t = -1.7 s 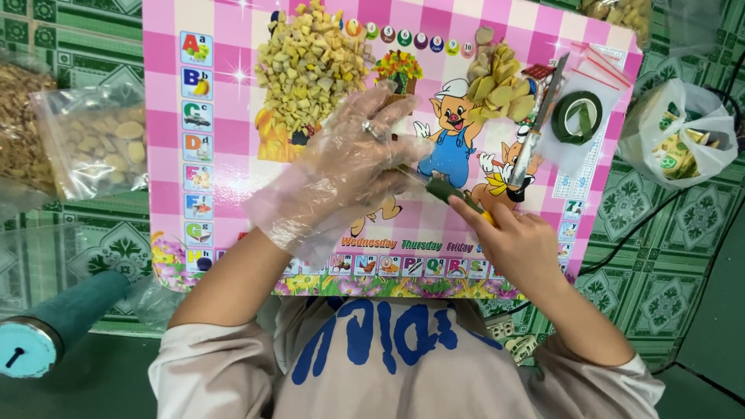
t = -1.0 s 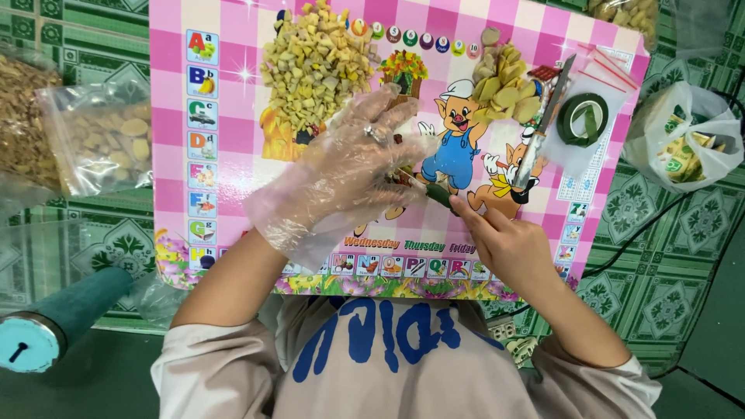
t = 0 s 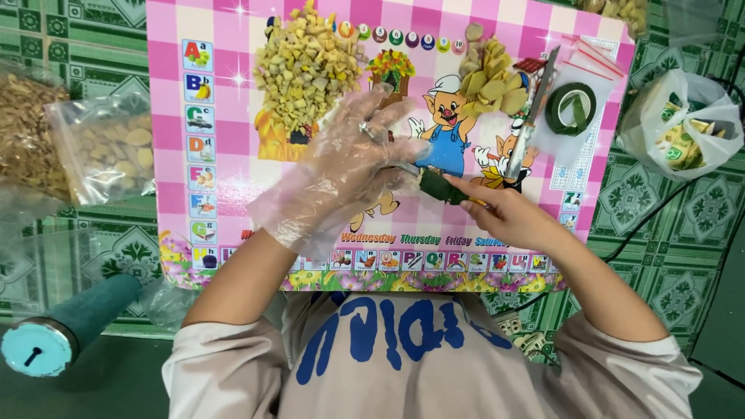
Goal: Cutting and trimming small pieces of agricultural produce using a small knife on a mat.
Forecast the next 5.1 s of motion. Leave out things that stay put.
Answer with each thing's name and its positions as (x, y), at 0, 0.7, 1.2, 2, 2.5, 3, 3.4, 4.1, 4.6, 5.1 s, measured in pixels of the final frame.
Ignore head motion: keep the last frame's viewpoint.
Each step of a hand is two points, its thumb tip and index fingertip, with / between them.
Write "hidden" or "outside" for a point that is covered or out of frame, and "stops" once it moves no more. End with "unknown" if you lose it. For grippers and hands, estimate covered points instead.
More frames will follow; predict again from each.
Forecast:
yellow-handled knife wrapped in green tape: (443, 187) (438, 188) (520, 193) (531, 124) (518, 129) (516, 120) (514, 124) (499, 131) (507, 127) (493, 135)
small bunch of diced yellow produce: hidden (395, 171) (395, 173) (370, 102) (349, 87) hidden hidden hidden hidden hidden
left hand: (408, 180)/(426, 145) (410, 193)/(424, 141) (406, 169)/(408, 154) (370, 100)/(343, 129) (356, 86)/(335, 95) (412, 160)/(366, 66) (405, 153)/(362, 32) (404, 110)/(389, 44) (392, 160)/(379, 92) (385, 173)/(355, 62)
right hand: (469, 204)/(446, 177) (475, 211)/(447, 188) (554, 221)/(537, 187) (530, 151)/(544, 112) (522, 154)/(530, 120) (520, 147)/(529, 112) (519, 149)/(528, 115) (505, 152)/(514, 119) (510, 147)/(519, 116) (499, 153)/(506, 124)

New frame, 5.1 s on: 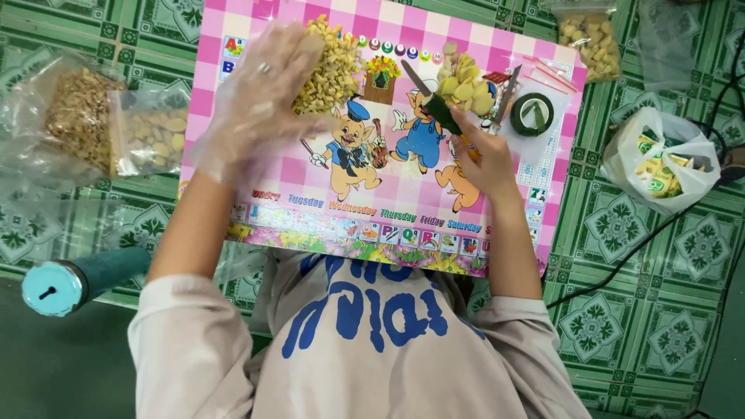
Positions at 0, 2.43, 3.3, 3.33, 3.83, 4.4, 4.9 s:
yellow-handled knife wrapped in green tape: (442, 115) (432, 133) (435, 136) (435, 136) (435, 136) (455, 166) (449, 163)
left hand: (341, 126)/(323, 39) (168, 38)/outside (235, 48)/outside (239, 44)/outside (428, 68)/(425, 60) (465, 94)/(467, 92) (463, 96)/(470, 97)
right hand: (455, 139)/(454, 108) (439, 160)/(437, 142) (335, 227)/(350, 237) (335, 229)/(346, 237) (500, 149)/(481, 157) (461, 193)/(463, 167) (472, 206)/(470, 179)

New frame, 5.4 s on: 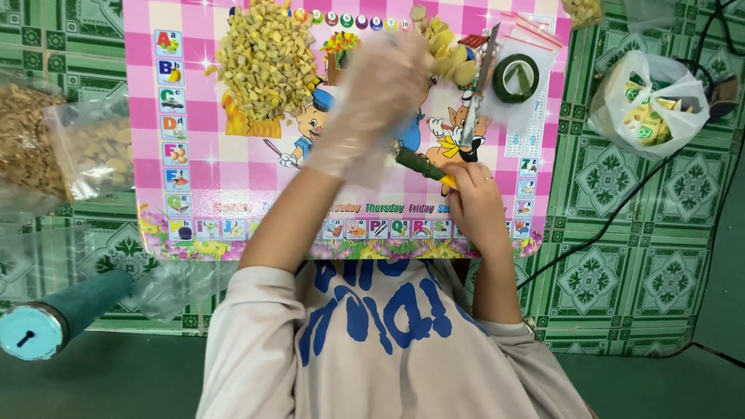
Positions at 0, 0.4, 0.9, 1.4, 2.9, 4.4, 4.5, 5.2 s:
yellow-handled knife wrapped in green tape: (420, 164) (426, 148) (417, 130) (398, 174) (381, 181) (385, 181) (389, 184) (409, 188)
pale yellow produce slices: (387, 108) (343, 145) (339, 140) (335, 144) (337, 142) (347, 159) stops
left hand: (421, 68)/(423, 62) (345, 147)/(331, 160) (348, 155)/(334, 129) (349, 175)/(325, 141) (348, 172)/(329, 122) (355, 168)/(364, 145) (355, 167)/(361, 144) (354, 186)/(364, 125)
right hand: (454, 191)/(444, 168) (452, 179)/(446, 162) (439, 173)/(441, 158) (425, 209)/(425, 199) (411, 212)/(422, 207) (413, 210)/(426, 205) (416, 212)/(429, 204) (444, 219)/(452, 215)

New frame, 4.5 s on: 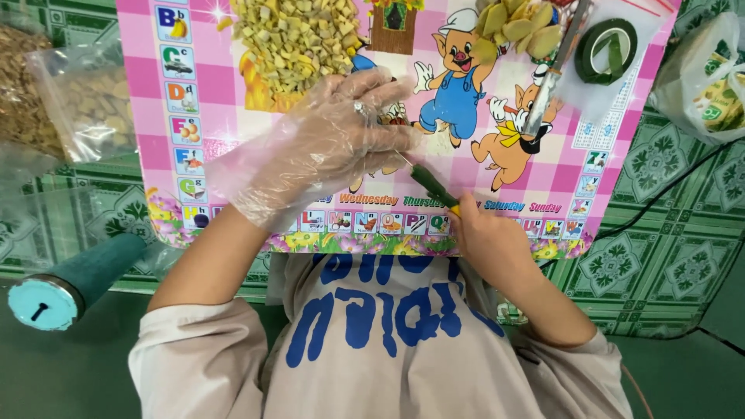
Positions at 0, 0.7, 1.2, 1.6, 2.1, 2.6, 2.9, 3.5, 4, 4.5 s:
yellow-handled knife wrapped in green tape: (432, 185) (457, 196) (440, 190) (443, 187) (462, 189) (453, 181) (448, 179) (441, 178) (447, 180) (460, 196)
left hand: (398, 169)/(408, 139) (393, 188)/(415, 118) (389, 189)/(406, 124) (392, 183)/(414, 131) (391, 187)/(421, 119) (393, 190)/(414, 127) (391, 186)/(409, 131) (399, 183)/(414, 131) (392, 185)/(415, 134) (395, 185)/(410, 139)
right hand: (452, 210)/(469, 202) (485, 224)/(495, 221) (467, 215)/(479, 209) (468, 215)/(475, 224) (488, 209)/(503, 207) (481, 201)/(494, 198) (475, 201)/(490, 197) (464, 201)/(480, 191) (471, 208)/(481, 213) (480, 218)/(501, 220)

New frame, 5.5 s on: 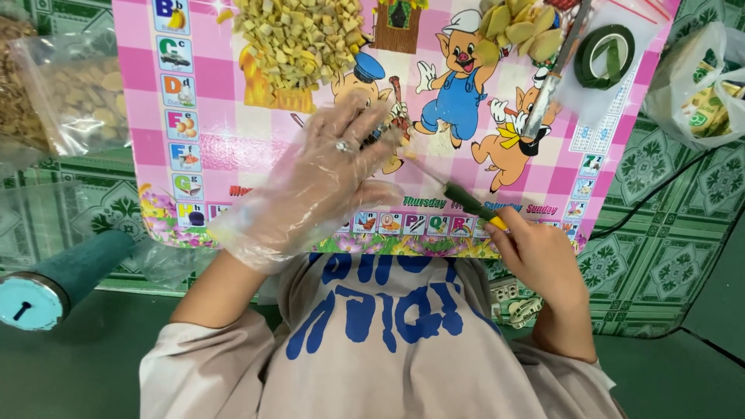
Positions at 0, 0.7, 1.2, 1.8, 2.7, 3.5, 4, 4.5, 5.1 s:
yellow-handled knife wrapped in green tape: (467, 201) (444, 215) (442, 208) (433, 209) (442, 210) (467, 214) (451, 211) (457, 218) (469, 207)
pale yellow produce slices: (393, 152) (393, 162) (394, 161) (392, 159) (398, 169) (400, 163) (399, 164) (394, 164) (386, 162)
left hand: (395, 195)/(400, 127) (402, 211)/(386, 146) (403, 210)/(389, 149) (399, 209)/(398, 150) (401, 182)/(405, 162) (404, 203)/(410, 140) (400, 188)/(413, 154) (406, 208)/(402, 135) (405, 205)/(388, 153)
right hand: (492, 228)/(500, 223) (467, 237)/(478, 232) (465, 232)/(473, 222) (453, 234)/(466, 227) (465, 236)/(482, 232) (492, 238)/(509, 238) (474, 236)/(482, 246) (483, 241)/(489, 226) (493, 233)/(500, 224)

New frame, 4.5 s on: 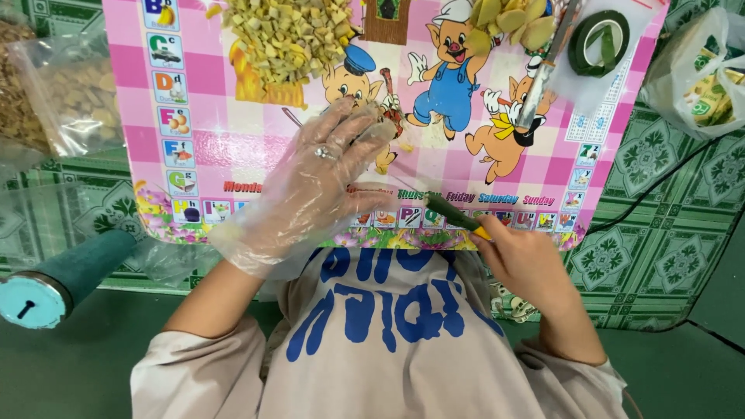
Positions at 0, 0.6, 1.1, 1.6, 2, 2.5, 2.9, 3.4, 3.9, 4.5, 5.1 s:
yellow-handled knife wrapped in green tape: (451, 213) (463, 202) (452, 180) (452, 187) (444, 186) (436, 200) (426, 196) (430, 200) stops
left hand: (395, 204)/(388, 130) (394, 201)/(376, 149) (397, 195)/(386, 156) (391, 208)/(392, 151) (394, 198)/(397, 145) (391, 186)/(396, 150) (387, 184)/(394, 152) (397, 195)/(395, 128) (390, 194)/(391, 146) (387, 193)/(393, 145) (396, 194)/(386, 140)
right hand: (477, 236)/(482, 221) (487, 227)/(494, 218) (488, 189)/(481, 163) (486, 193)/(480, 173) (476, 200)/(467, 174) (467, 218)/(455, 192) (456, 223)/(435, 197) (465, 215)/(443, 196) (460, 220)/(443, 197) (462, 230)/(436, 206) (467, 233)/(443, 207)

